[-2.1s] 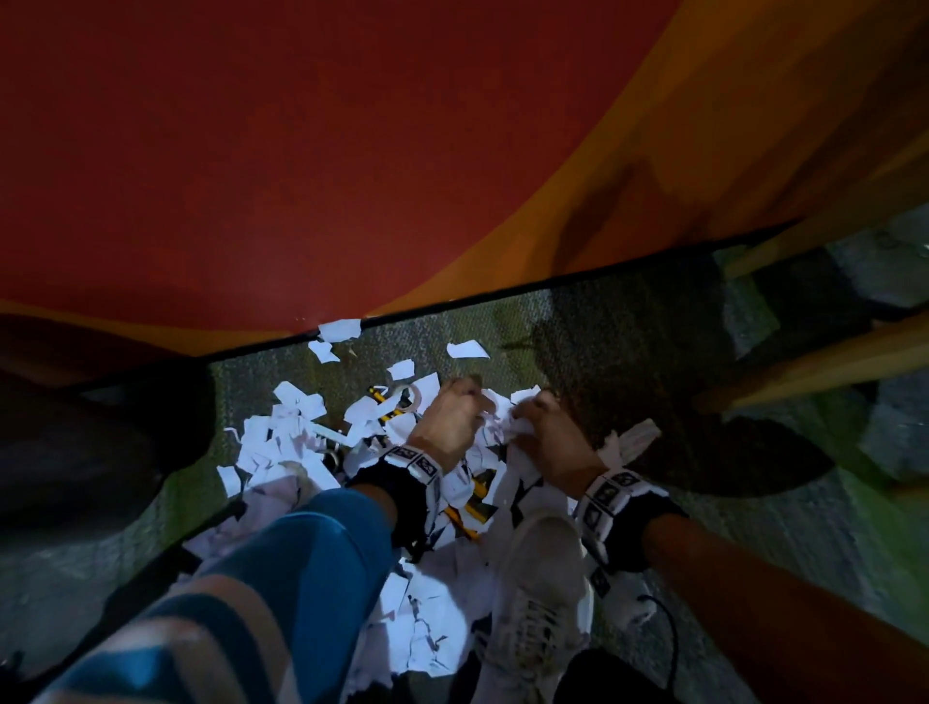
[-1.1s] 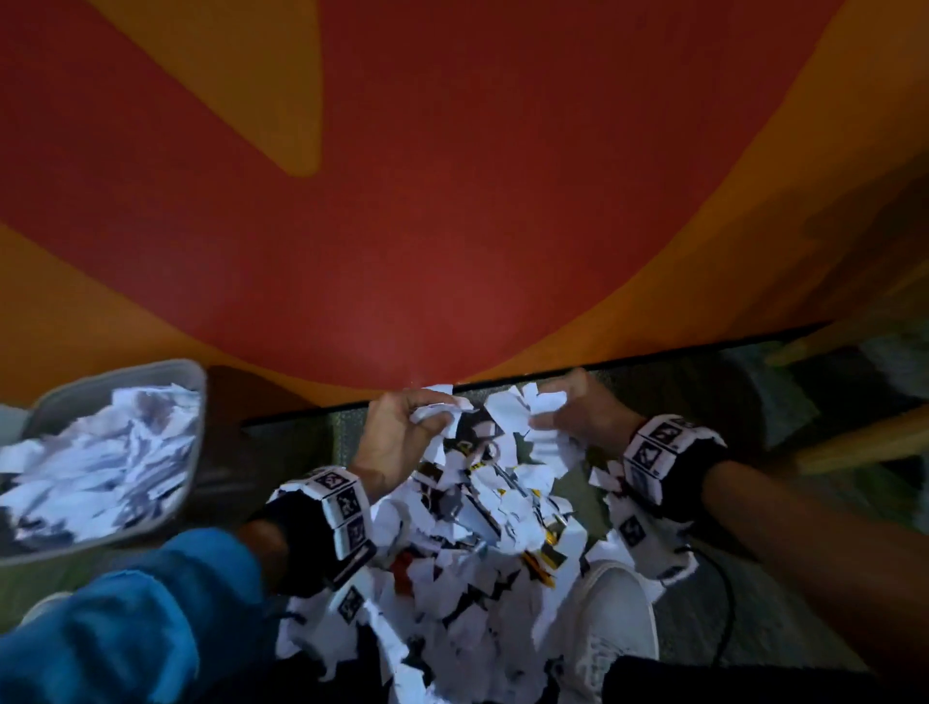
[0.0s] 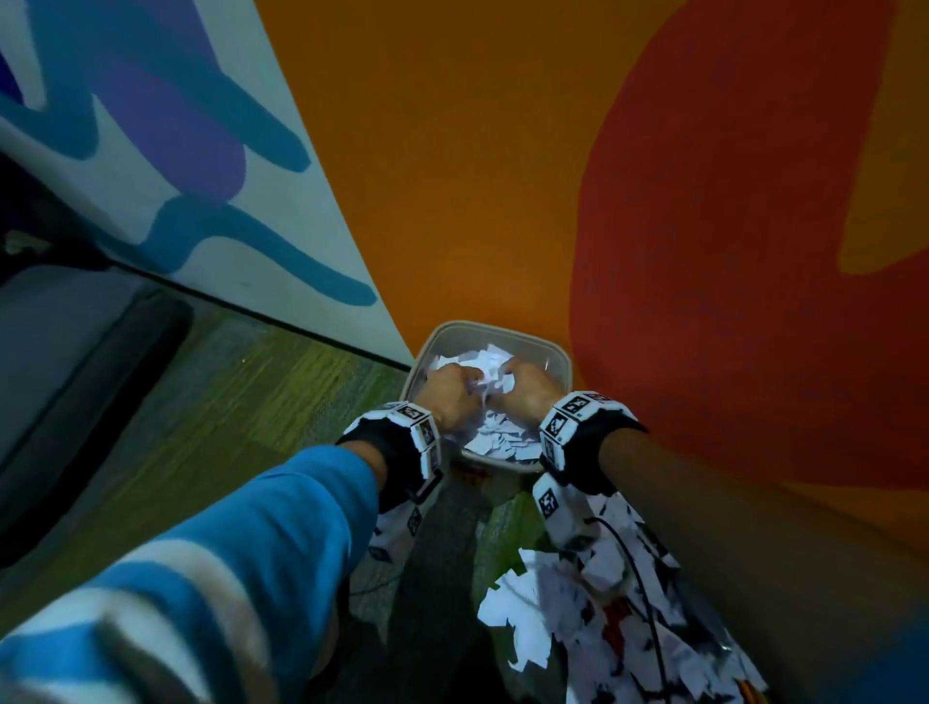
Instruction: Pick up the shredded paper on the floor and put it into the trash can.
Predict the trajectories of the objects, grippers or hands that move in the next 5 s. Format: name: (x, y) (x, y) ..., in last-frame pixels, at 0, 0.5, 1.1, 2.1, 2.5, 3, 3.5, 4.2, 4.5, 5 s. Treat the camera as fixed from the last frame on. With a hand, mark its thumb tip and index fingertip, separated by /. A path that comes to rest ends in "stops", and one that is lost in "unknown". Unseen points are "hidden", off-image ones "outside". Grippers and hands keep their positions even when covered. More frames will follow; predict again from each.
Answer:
pile of torn white paper: (617, 624) (617, 624) (617, 624) (617, 624) (617, 624) (617, 624) (618, 624) (601, 648) (589, 656) (616, 625)
handful of white paper scraps: (489, 375) (487, 382) (489, 414) hidden hidden hidden hidden hidden hidden hidden
handful of white paper scraps: hidden hidden hidden hidden hidden hidden hidden hidden (570, 664) (585, 573)
handful of white paper scraps: hidden hidden hidden hidden hidden hidden hidden hidden outside (733, 646)
left hand: (478, 398)/(488, 393) (478, 367)/(482, 339) (480, 451)/(479, 422) (533, 398)/(529, 387) (660, 669)/(659, 680) (615, 640)/(559, 547) (542, 610)/(550, 583) outside/(555, 613) (577, 681)/(586, 652) (598, 583)/(609, 581)
right hand: (482, 401)/(494, 385) (510, 390)/(503, 341) (500, 447)/(517, 426) (575, 428)/(569, 398) outside/(714, 675) (630, 672)/(663, 633) (674, 678)/(673, 680) outside outside (710, 666)/(716, 654)

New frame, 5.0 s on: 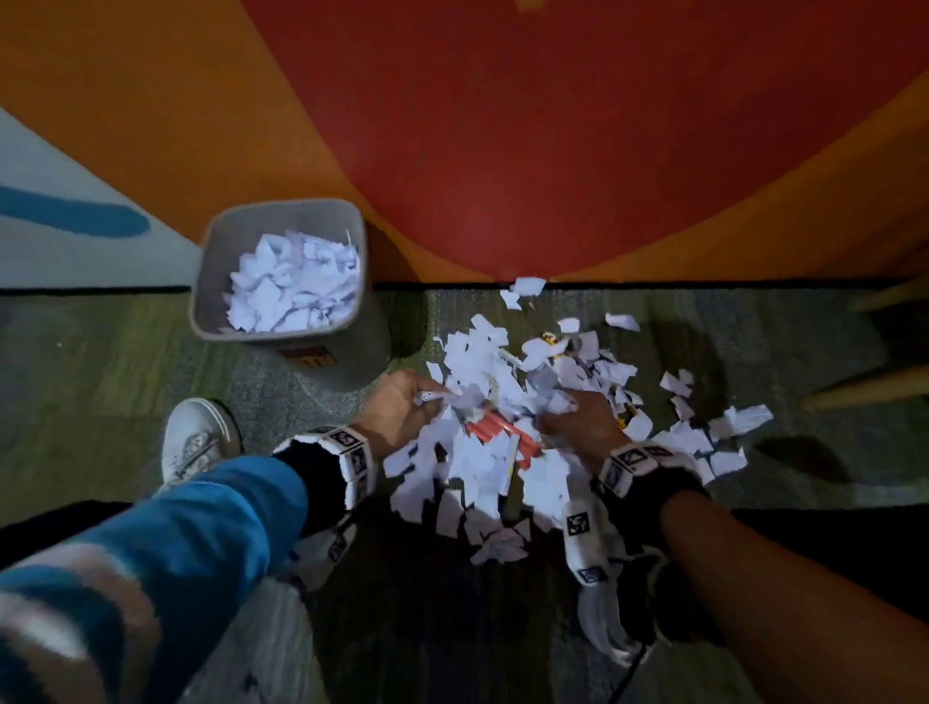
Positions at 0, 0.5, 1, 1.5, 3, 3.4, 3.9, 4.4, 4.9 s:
handful of white paper scraps: (428, 398) (218, 235) (249, 246) hidden hidden hidden hidden hidden hidden
handful of white paper scraps: (555, 404) (396, 229) (288, 233) hidden hidden hidden hidden hidden hidden
handful of white paper scraps: hidden hidden hidden hidden (613, 381) (613, 375) (621, 370) (612, 355) (571, 320)
handful of white paper scraps: hidden hidden hidden hidden (680, 390) (675, 390) (652, 385) (645, 358) (614, 335)
left hand: (439, 401)/(449, 397) (258, 235)/(259, 235) (254, 254)/(235, 225) (296, 228)/(293, 211) (608, 415)/(613, 391) (604, 386)/(619, 388) (624, 382)/(624, 352) (618, 357)/(614, 348) (583, 313)/(570, 297)
right hand: (540, 425)/(544, 414) (416, 254)/(394, 246) (272, 269)/(281, 229) (347, 251)/(339, 211) (656, 441)/(663, 410) (668, 412)/(670, 415) (643, 398)/(662, 368) (647, 365)/(641, 361) (616, 346)/(620, 320)

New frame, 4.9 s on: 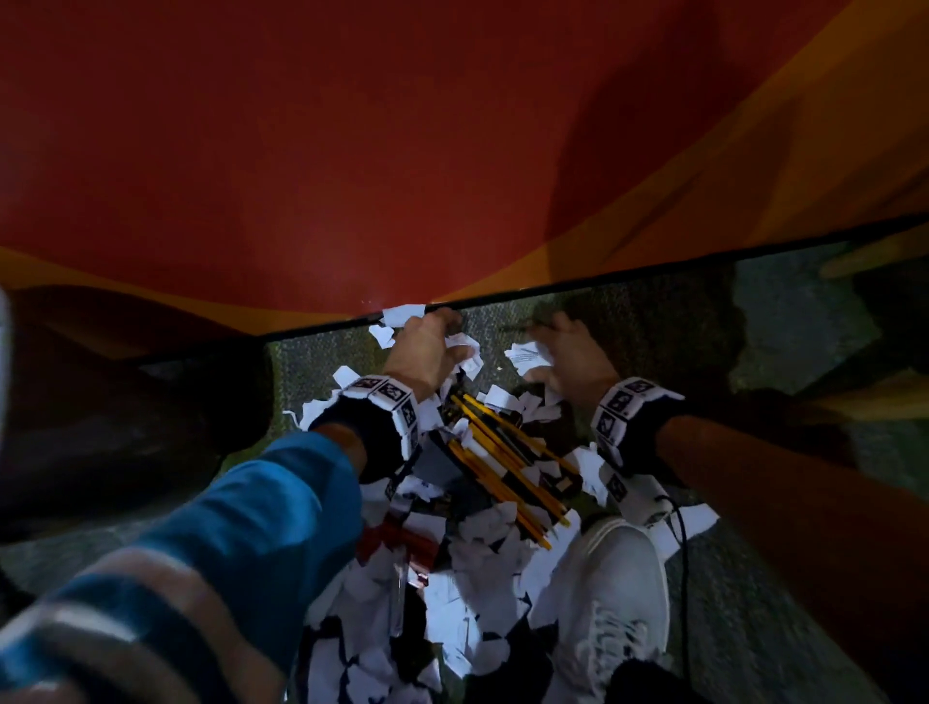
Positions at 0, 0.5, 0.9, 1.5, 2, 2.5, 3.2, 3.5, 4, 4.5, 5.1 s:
handful of white paper scraps: (463, 353) (464, 358) (449, 354) (340, 369) outside outside hidden hidden hidden hidden hidden
handful of white paper scraps: (528, 357) (577, 358) (553, 387) (524, 339) (18, 271) outside hidden hidden hidden hidden hidden
handful of white paper scraps: hidden hidden hidden hidden hidden hidden hidden hidden (322, 426) (346, 423) (289, 481)
left hand: (473, 346)/(457, 322) (463, 365)/(457, 346) (452, 354)/(446, 337) (355, 369)/(339, 353) outside outside outside (212, 540)/(222, 493) (294, 448)/(292, 426) (367, 450)/(323, 397) (263, 501)/(264, 493)
right hand: (529, 378)/(532, 338) (568, 373)/(566, 365) (520, 422)/(517, 381) (514, 364)/(525, 367) outside outside outside (397, 585)/(426, 560) (379, 441)/(382, 428) (367, 402)/(341, 382) (350, 474)/(334, 457)

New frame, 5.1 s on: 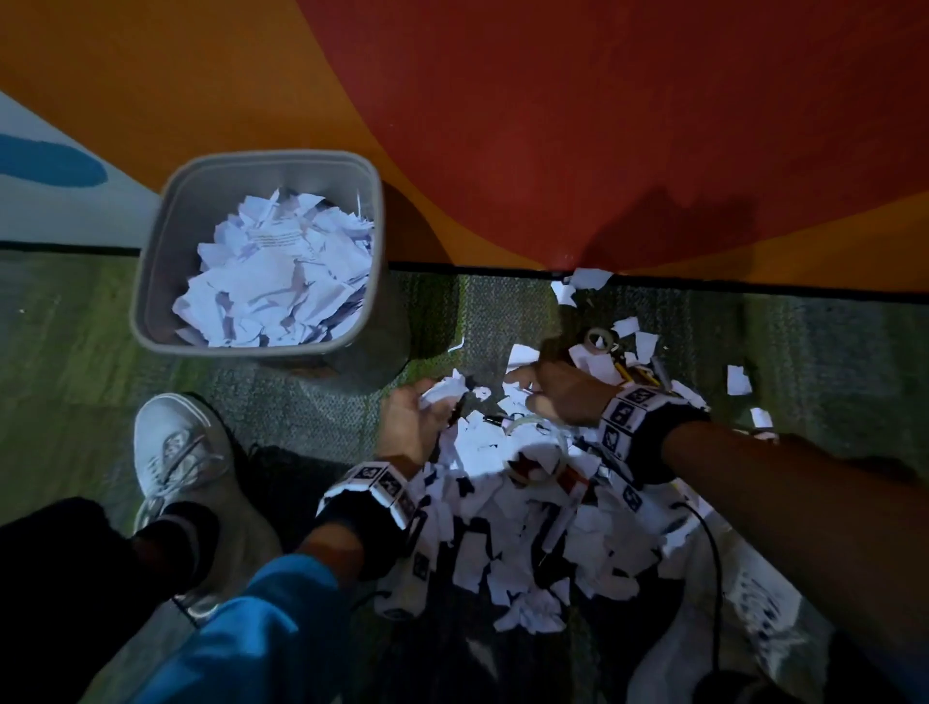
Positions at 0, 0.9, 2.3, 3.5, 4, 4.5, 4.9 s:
handful of white paper scraps: (472, 392) (447, 477) (248, 201) hidden hidden hidden hidden
handful of white paper scraps: hidden hidden hidden (534, 558) (534, 558) (549, 552) (570, 557)
left hand: (454, 401)/(445, 397) (451, 542)/(460, 504) (228, 208)/(204, 181) (491, 488)/(503, 495) (495, 510)/(444, 431) (535, 566)/(511, 477) (540, 531)/(556, 499)
right hand: (528, 400)/(509, 384) (481, 497)/(477, 493) (229, 233)/(253, 198) (609, 535)/(622, 548) (611, 545)/(669, 503) (565, 570)/(634, 512) (600, 550)/(622, 524)

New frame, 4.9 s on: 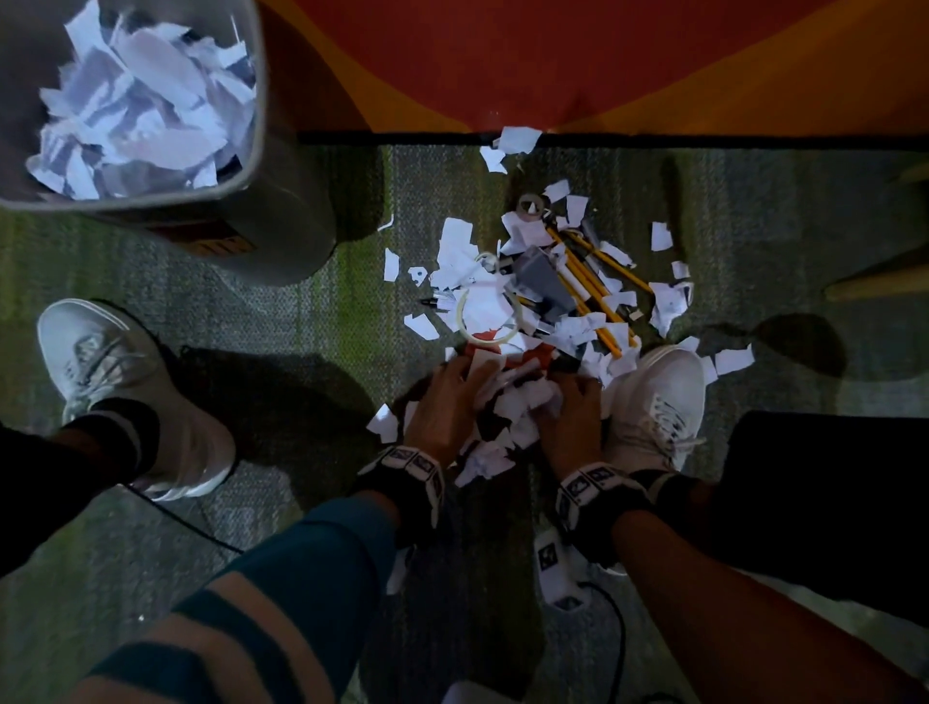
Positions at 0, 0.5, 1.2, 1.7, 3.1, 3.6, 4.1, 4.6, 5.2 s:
handful of white paper scraps: (508, 406) (477, 420) (467, 426) (475, 412) (412, 302) outside outside hidden hidden
left hand: (482, 392)/(495, 362) (392, 394)/(402, 378) (452, 454)/(435, 406) (429, 414)/(442, 401) (366, 300)/(361, 283) outside outside (104, 64)/(138, 70) (404, 314)/(418, 318)
right hand: (537, 402)/(556, 379) (562, 412)/(569, 403) (483, 465)/(506, 418) (503, 432)/(536, 400) (446, 317)/(456, 286) (174, 27)/outside outside (250, 85)/(242, 62) (523, 295)/(538, 310)

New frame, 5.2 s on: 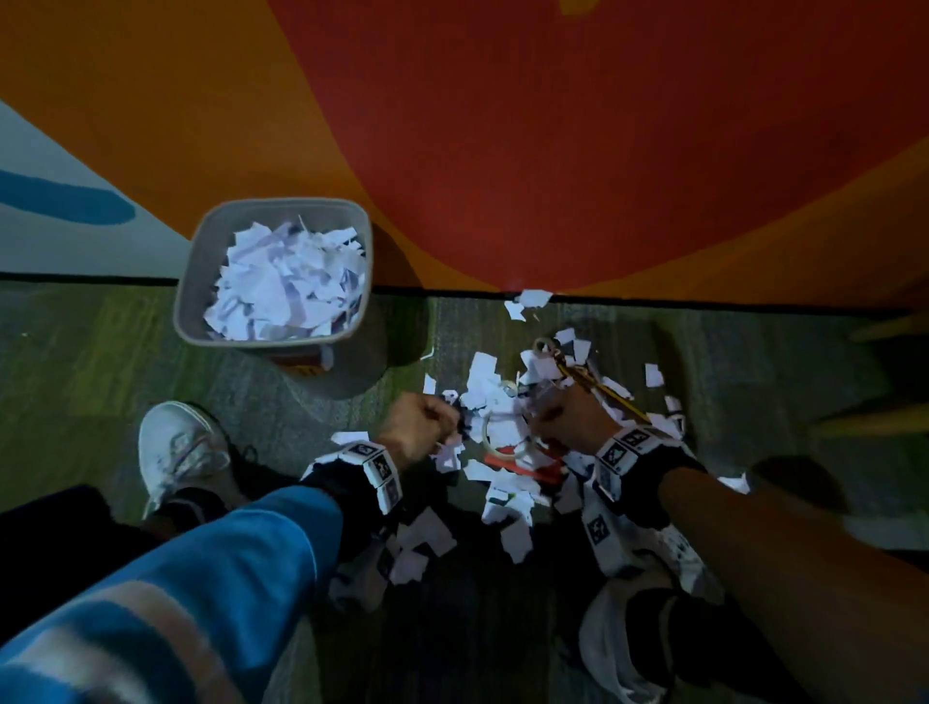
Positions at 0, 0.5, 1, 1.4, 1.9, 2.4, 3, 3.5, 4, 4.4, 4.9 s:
handful of white paper scraps: hidden (498, 426) (456, 425) (474, 410) (471, 393) (486, 364) (483, 297) (235, 208) (253, 226) (287, 247) hidden
handful of white paper scraps: hidden hidden (553, 401) (541, 363) (530, 361) (530, 334) (524, 251) (319, 204) (295, 229) (319, 225) hidden
left hand: (441, 428)/(453, 432) (494, 461)/(506, 450) (428, 454)/(443, 443) (477, 440)/(482, 407) (475, 404)/(478, 401) (491, 373)/(504, 347) (474, 282)/(494, 287) (236, 206)/(235, 192) (236, 222)/(230, 170) (266, 203)/(257, 160) (450, 295)/(452, 294)
right hand: (539, 418)/(551, 431) (565, 449)/(564, 462) (555, 413)/(551, 414) (532, 375)/(544, 358) (544, 361)/(536, 347) (523, 341)/(520, 335) (507, 253)/(516, 257) (333, 215)/(328, 223) (287, 256)/(294, 223) (320, 245)/(318, 220) (537, 319)/(523, 325)

